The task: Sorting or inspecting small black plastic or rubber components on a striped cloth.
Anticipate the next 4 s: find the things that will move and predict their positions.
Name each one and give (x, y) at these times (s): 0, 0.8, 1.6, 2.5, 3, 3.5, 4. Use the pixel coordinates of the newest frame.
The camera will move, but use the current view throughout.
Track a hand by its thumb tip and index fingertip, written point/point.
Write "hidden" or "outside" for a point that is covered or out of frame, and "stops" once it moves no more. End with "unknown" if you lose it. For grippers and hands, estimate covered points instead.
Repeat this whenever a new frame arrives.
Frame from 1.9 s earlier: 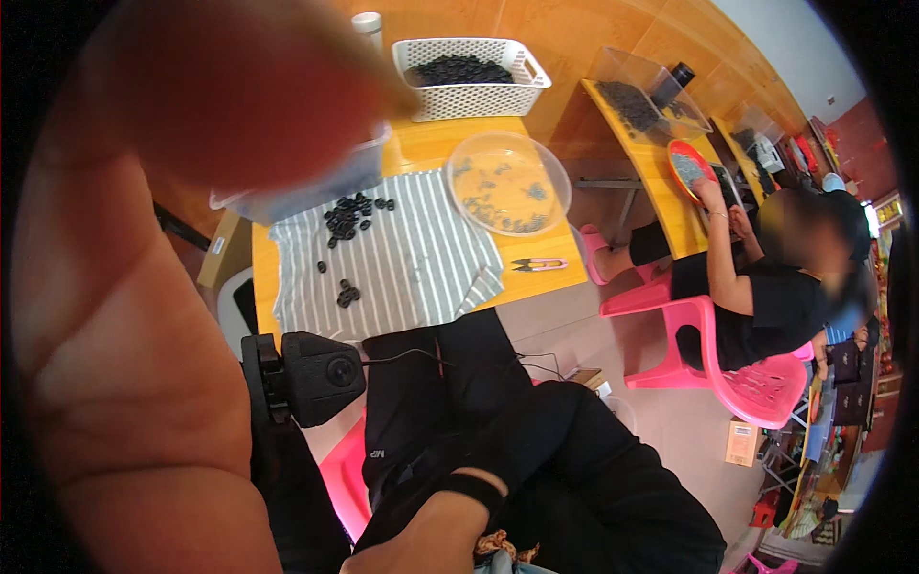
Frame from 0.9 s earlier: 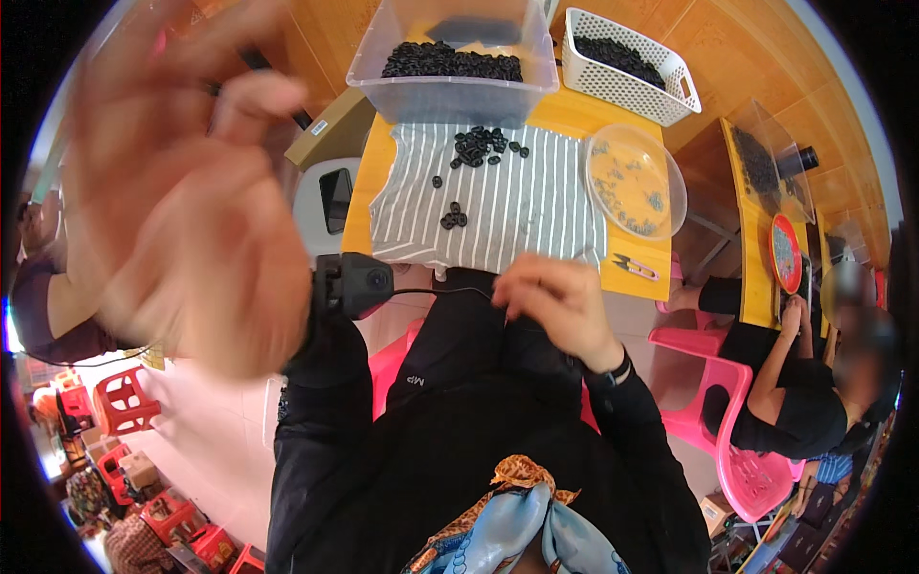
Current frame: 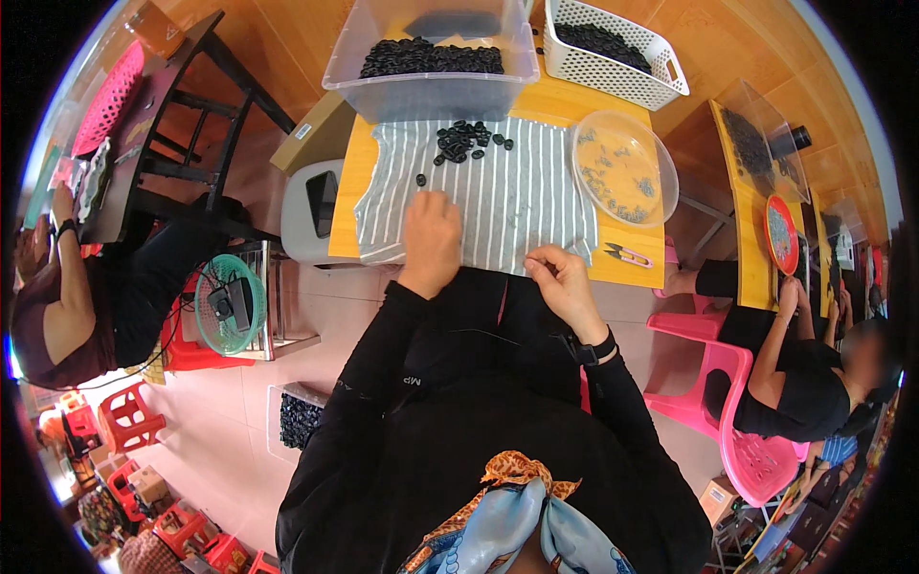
left hand: (455, 224)/(455, 221) (463, 186)/(468, 168) (455, 223)/(461, 212) (475, 256)/(474, 254) (465, 251)/(469, 237) (484, 266)/(485, 259) (491, 279)/(497, 266)
right hand: (529, 264)/(529, 263) (527, 259)/(526, 258) (523, 253)/(521, 255) (538, 212)/(539, 213) (534, 210)/(534, 210) (513, 268)/(506, 257) (510, 274)/(506, 256)

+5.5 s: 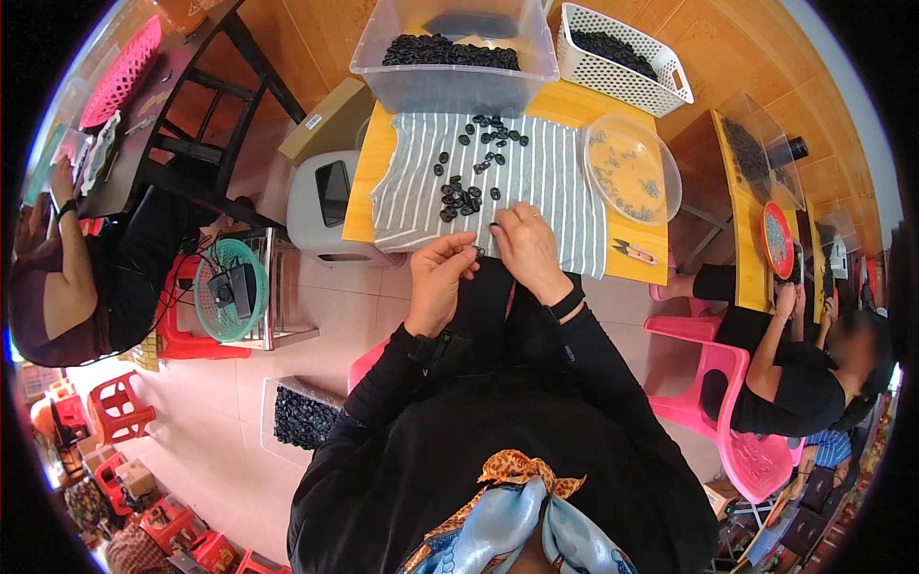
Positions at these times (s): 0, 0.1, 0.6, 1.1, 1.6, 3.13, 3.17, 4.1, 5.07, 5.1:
black oval plastic shell: (492, 225) (491, 225) (512, 247) (517, 254) (511, 254) hidden hidden hidden hidden hidden
small black plastic insert: (478, 250) (478, 251) (504, 261) hidden hidden hidden hidden hidden hidden hidden
small black plastic insert: hidden hidden hidden hidden (483, 167) (483, 167) (483, 167) (476, 165) (512, 259) (514, 259)
left hand: (472, 252)/(475, 236) (472, 253)/(475, 236) (499, 260)/(502, 237) (509, 263)/(514, 246) (505, 260)/(509, 239) (498, 265)/(500, 246) (495, 266)/(497, 247) unknown
right hand: (502, 234)/(502, 229) (502, 234)/(502, 229) (518, 238)/(512, 236) (524, 246)/(521, 245) (517, 252)/(515, 247) (605, 103)/(599, 93) (588, 113)/(582, 103) (499, 183)/(499, 180) (515, 265)/(521, 267) (522, 256)/(526, 258)

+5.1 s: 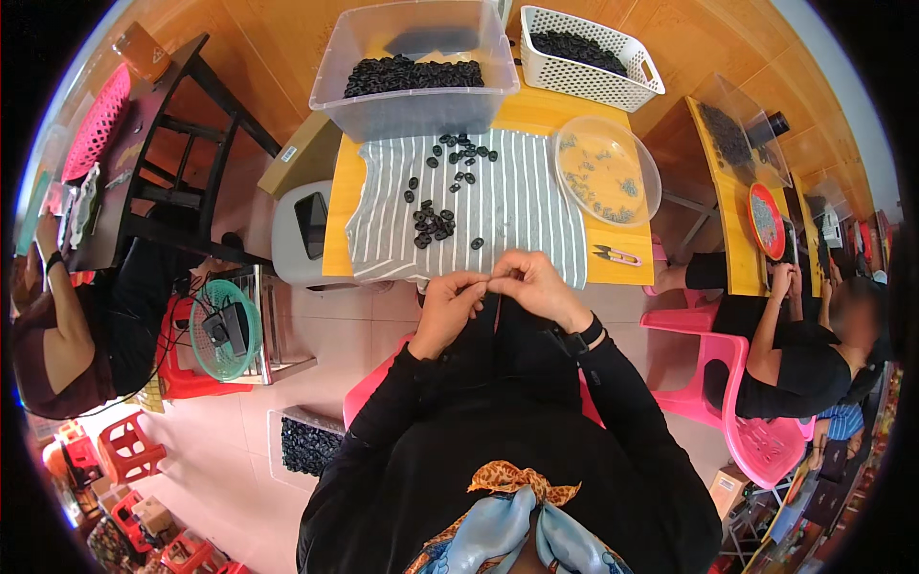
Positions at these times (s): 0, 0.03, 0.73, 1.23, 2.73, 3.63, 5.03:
black oval plastic shell: (477, 243) (477, 243) (477, 243) (477, 243) (455, 249) (478, 288) (493, 293)
small black plastic insert: (487, 283) (489, 282) (474, 277) (491, 278) (458, 275) hidden hidden
left hand: (484, 289)/(490, 281) (483, 288)/(489, 279) (472, 281)/(476, 269) (485, 277)/(488, 263) (461, 277)/(466, 264) (479, 283)/(482, 265) (476, 286)/(479, 271)
right hand: (494, 284)/(500, 286) (501, 274)/(505, 275) (515, 242)/(516, 242) (509, 275)/(510, 275) (489, 245)/(481, 237) (494, 267)/(489, 268) (491, 295)/(486, 273)

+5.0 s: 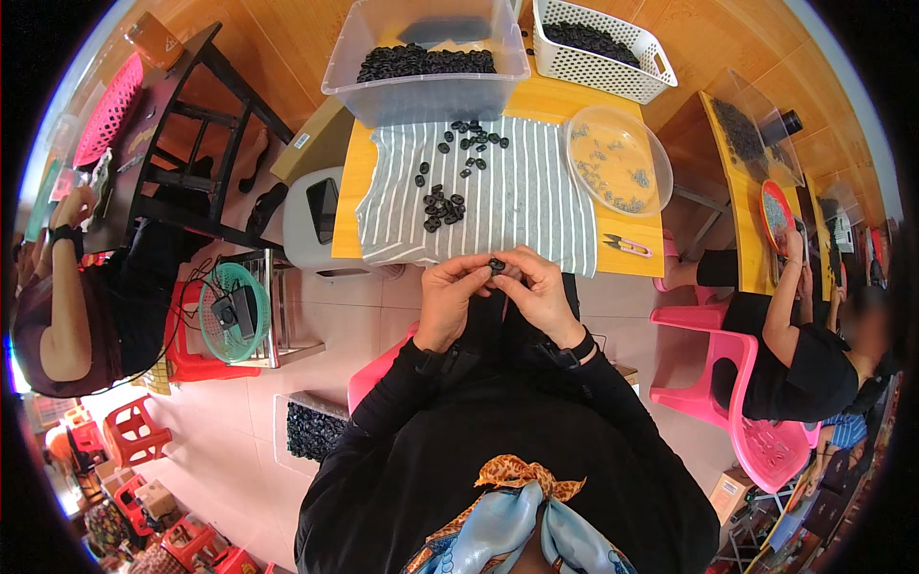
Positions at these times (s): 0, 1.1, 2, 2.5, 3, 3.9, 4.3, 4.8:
small black plastic insert: hidden hidden hidden hidden hidden (478, 222) (476, 223) (498, 264)
left hand: (485, 271)/(488, 256) (490, 274)/(490, 255) (493, 276)/(494, 259) (492, 273)/(494, 258) (486, 272)/(488, 259) (472, 270)/(474, 259) (474, 272)/(476, 261) (492, 269)/(502, 272)
right hand: (500, 279)/(495, 258) (503, 277)/(497, 255) (506, 278)/(502, 261) (505, 274)/(500, 259) (576, 95)/(566, 83) (486, 228)/(478, 216) (484, 223)/(477, 215) (510, 276)/(506, 272)

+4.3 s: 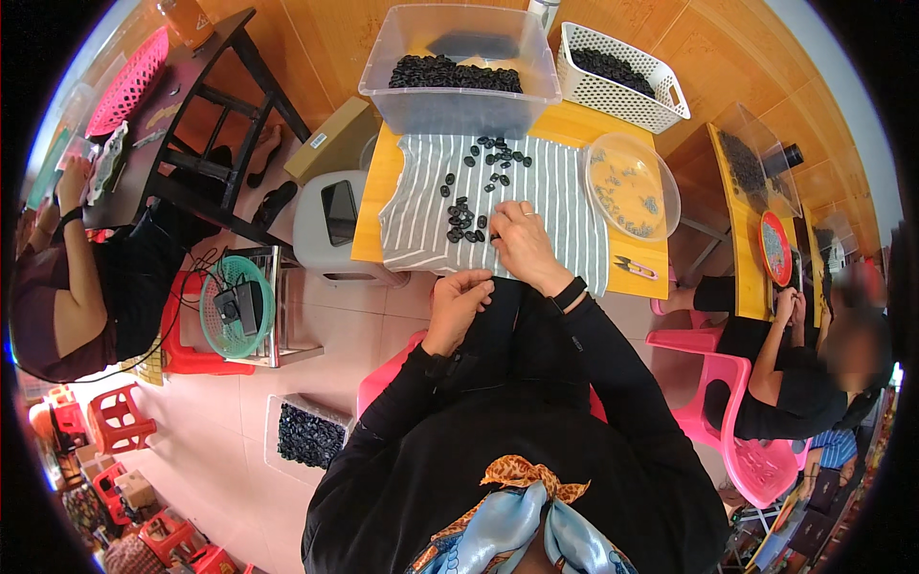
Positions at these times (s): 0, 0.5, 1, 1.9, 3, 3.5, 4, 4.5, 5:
small black plastic insert: (494, 237) (516, 278) (509, 270) (496, 255) (510, 273) (510, 274) (503, 268) (488, 262) (496, 267)
left hand: (489, 284)/(492, 274) (509, 282)/(518, 285) (497, 269)/(500, 263) (494, 262)/(489, 257) (504, 276)/(507, 269) (505, 278)/(508, 272) (497, 271)/(503, 259) (481, 261)/(484, 252) unknown
right hand: (502, 237)/(496, 229) (526, 290)/(523, 286) (539, 249)/(540, 246) (539, 253)/(543, 253) (521, 269)/(516, 258) (519, 273)/(514, 262) (533, 260)/(529, 250) (508, 246)/(502, 238) (542, 261)/(540, 256)

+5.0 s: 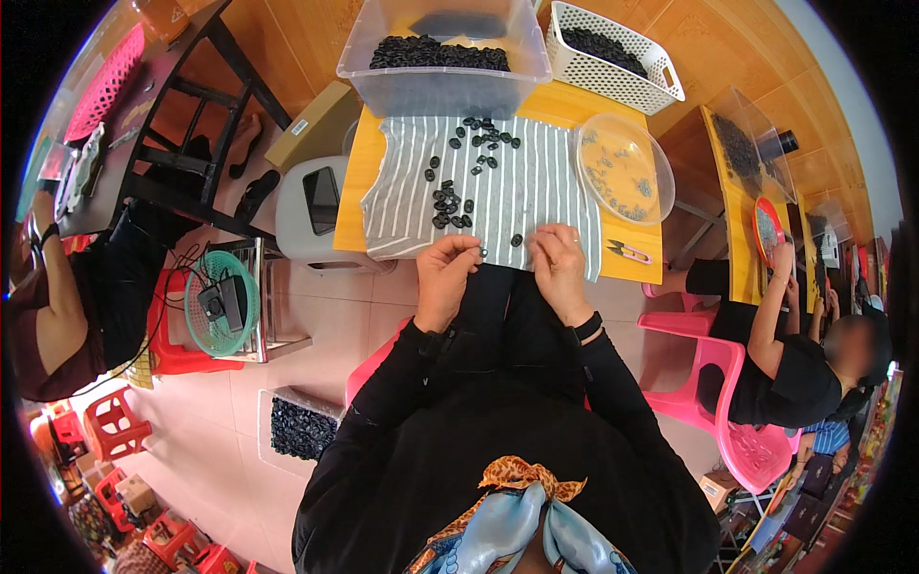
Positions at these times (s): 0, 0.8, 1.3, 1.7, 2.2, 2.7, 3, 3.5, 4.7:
black oval plastic shell: (517, 240) (525, 252) (528, 262) (531, 259) (537, 265) (553, 269) (543, 260) hidden hidden
right hand: (534, 246)/(532, 241) (514, 245)/(510, 238) (511, 250)/(507, 246) (509, 266)/(508, 245) (514, 267)/(511, 249) (523, 272)/(519, 255) (527, 259)/(519, 257) (539, 145)/(531, 135) (496, 231)/(496, 226)

